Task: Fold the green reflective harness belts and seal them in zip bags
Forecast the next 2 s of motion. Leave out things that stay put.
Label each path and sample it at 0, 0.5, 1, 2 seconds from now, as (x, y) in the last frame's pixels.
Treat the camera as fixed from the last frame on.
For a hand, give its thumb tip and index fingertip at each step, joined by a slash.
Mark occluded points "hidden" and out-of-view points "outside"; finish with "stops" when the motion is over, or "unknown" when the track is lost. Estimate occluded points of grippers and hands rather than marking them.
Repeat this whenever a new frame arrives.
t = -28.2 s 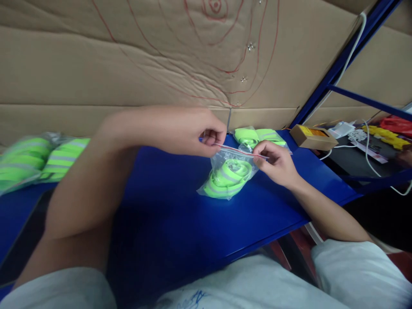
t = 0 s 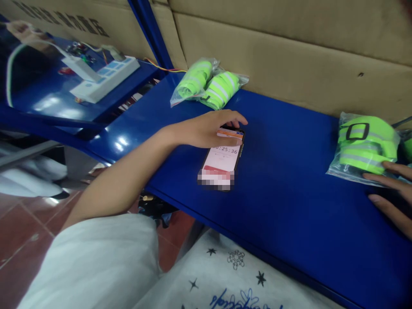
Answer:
left hand: (240, 144)/(248, 127) (240, 136)/(246, 128) (243, 140)/(253, 142) (244, 129)/(241, 138)

